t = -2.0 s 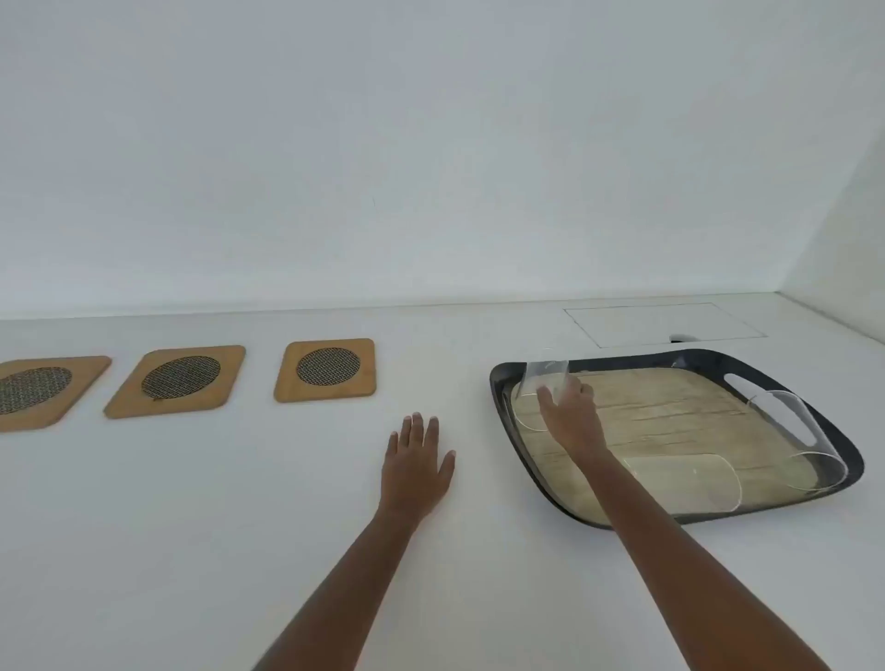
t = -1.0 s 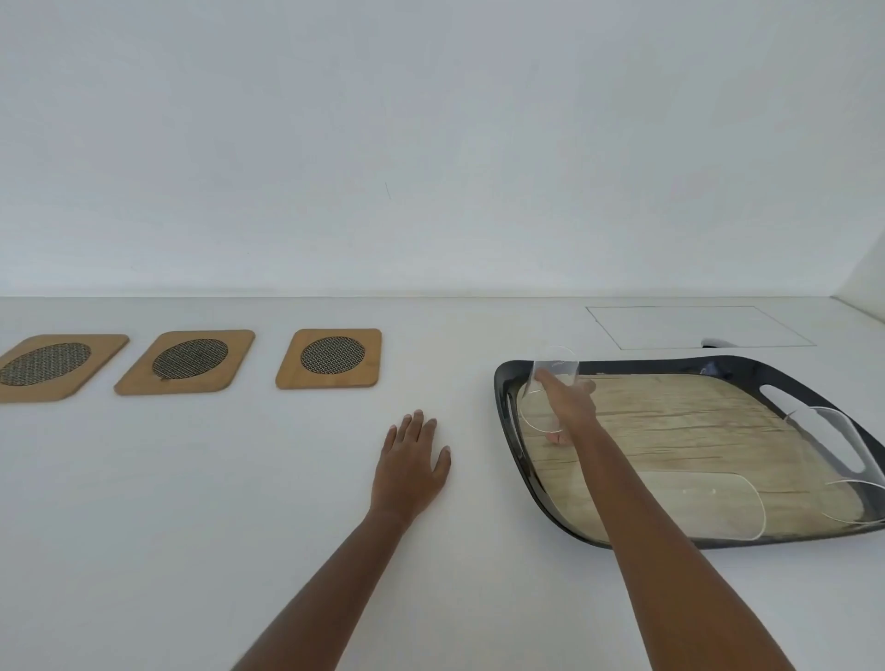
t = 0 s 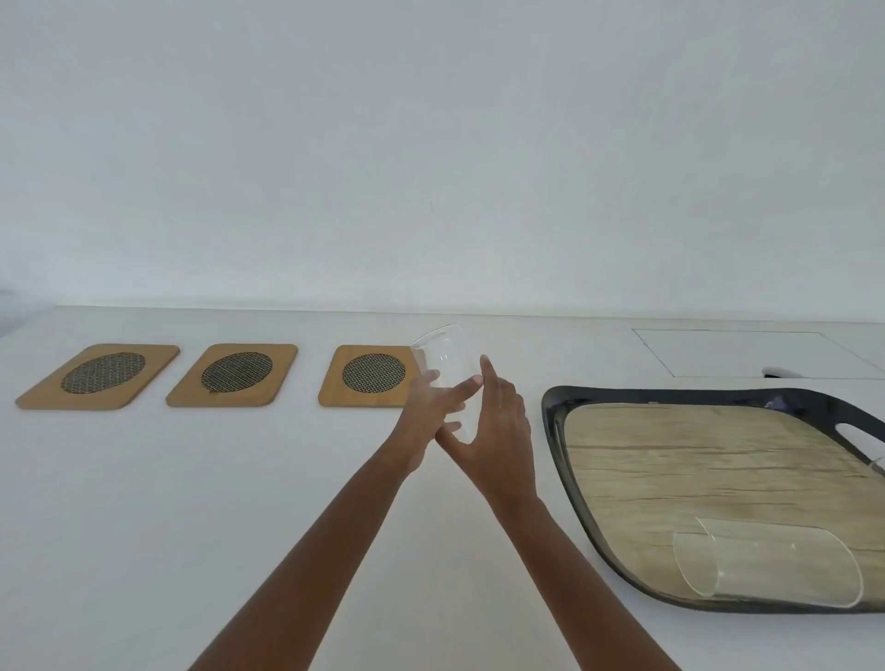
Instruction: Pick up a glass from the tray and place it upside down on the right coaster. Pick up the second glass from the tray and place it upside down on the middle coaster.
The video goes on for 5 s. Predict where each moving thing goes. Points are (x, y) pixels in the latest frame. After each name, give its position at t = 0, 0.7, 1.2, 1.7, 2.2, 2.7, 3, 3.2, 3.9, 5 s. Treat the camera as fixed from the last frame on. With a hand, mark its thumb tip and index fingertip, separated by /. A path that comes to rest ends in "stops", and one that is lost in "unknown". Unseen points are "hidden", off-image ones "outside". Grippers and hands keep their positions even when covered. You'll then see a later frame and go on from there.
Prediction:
clear drinking glass: (445, 376) (381, 351) (366, 332) (374, 335) (374, 339) stops
clear drinking glass: (767, 562) (767, 562) (767, 562) (767, 562) (767, 562) (767, 562) (767, 562) (767, 562) (767, 562) (728, 543)
left hand: (485, 377)/(447, 368) (411, 356)/(366, 332) (391, 337)/(351, 314) (397, 344)/(359, 318) (398, 348)/(361, 323) (398, 351)/(362, 323) (399, 352)/(361, 324) (398, 360)/(353, 331) (428, 447)/(410, 414) (752, 568)/(716, 478)
right hand: (434, 417)/(483, 358) (438, 433)/(452, 405) (440, 430)/(447, 401) (442, 422)/(449, 393) (442, 423)/(448, 394) (442, 423)/(448, 394) (442, 423)/(448, 394) (443, 422)/(449, 393) (441, 443)/(450, 409) (783, 501)/(766, 491)

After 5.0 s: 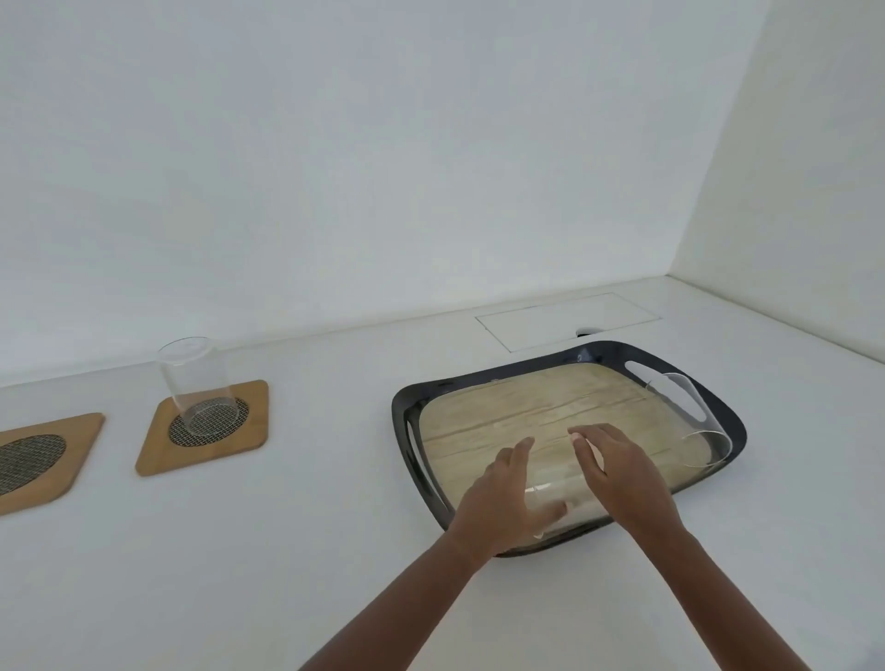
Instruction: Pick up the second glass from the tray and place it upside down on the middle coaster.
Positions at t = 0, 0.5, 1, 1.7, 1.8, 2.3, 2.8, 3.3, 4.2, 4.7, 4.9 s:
clear drinking glass: (560, 484) (574, 491) (524, 414) (328, 409) (291, 407) (105, 438) outside outside (17, 430) stops
left hand: (567, 501)/(535, 434) (582, 518)/(559, 452) (529, 447)/(499, 402) (351, 446)/(310, 408) (317, 448)/(274, 404) (130, 454)/(69, 433) outside outside (30, 437)/outside stops
right hand: (579, 439)/(570, 433) (588, 442)/(582, 446) (530, 395)/(554, 386) (291, 424)/(340, 363) (252, 428)/(301, 363) (164, 478)/(162, 470) (106, 550)/(127, 503) (107, 540)/(126, 493) stops

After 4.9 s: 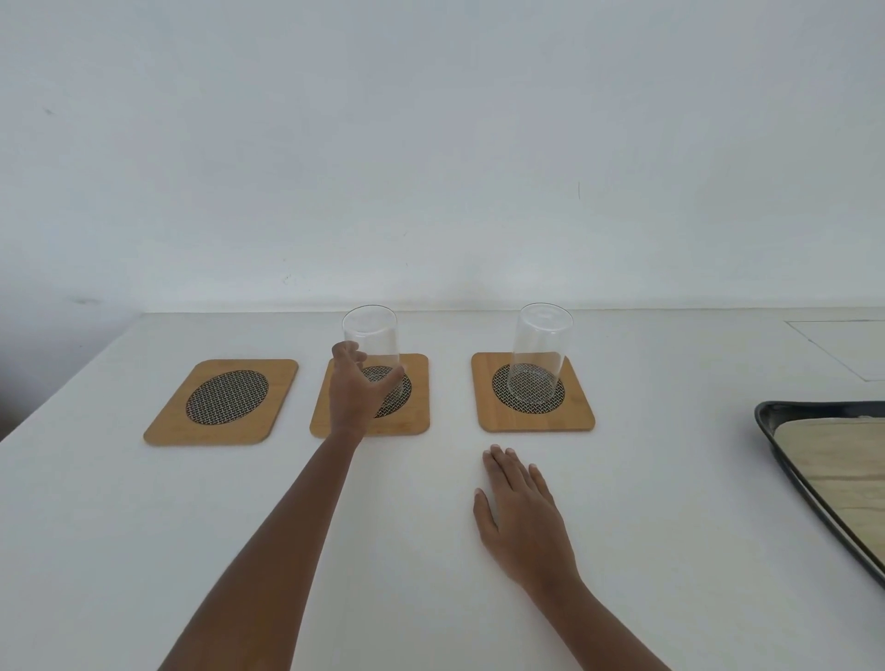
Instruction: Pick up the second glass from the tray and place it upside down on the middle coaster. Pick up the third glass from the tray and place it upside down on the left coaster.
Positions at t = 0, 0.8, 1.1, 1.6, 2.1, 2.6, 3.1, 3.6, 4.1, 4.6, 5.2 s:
left hand: (403, 366)/(356, 347) (403, 382)/(350, 353) (394, 416)/(332, 382) (443, 489)/(401, 448) (561, 498)/(511, 446) (879, 524)/(817, 450) outside outside outside outside outside/(849, 424)
right hand: (479, 487)/(486, 441) (479, 486)/(486, 440) (480, 485)/(487, 441) (482, 493)/(489, 447) (581, 503)/(590, 446) outside outside outside outside outside outside

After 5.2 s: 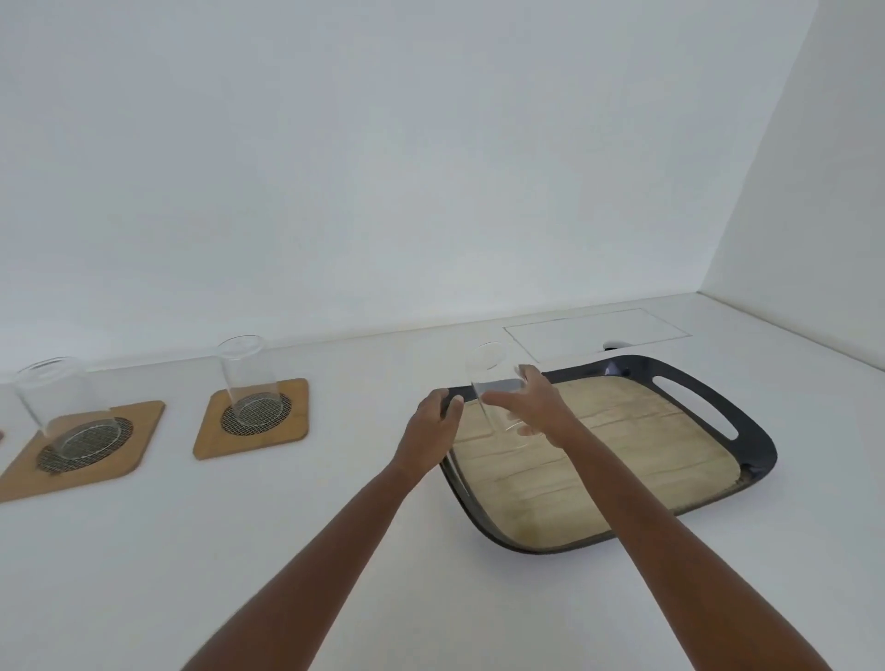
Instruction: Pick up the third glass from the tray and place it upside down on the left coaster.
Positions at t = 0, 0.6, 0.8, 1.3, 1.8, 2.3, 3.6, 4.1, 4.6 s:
clear drinking glass: (502, 394) (299, 420) (241, 434) (115, 458) outside outside outside outside outside
left hand: (457, 396)/(455, 393) (293, 395)/(304, 405) (248, 411)/(262, 416) (140, 443)/(131, 436) outside outside outside outside outside
right hand: (481, 393)/(515, 366) (280, 423)/(325, 387) (221, 439)/(262, 402) (78, 483)/(138, 421) (8, 522)/(62, 484) outside/(15, 521) outside stops

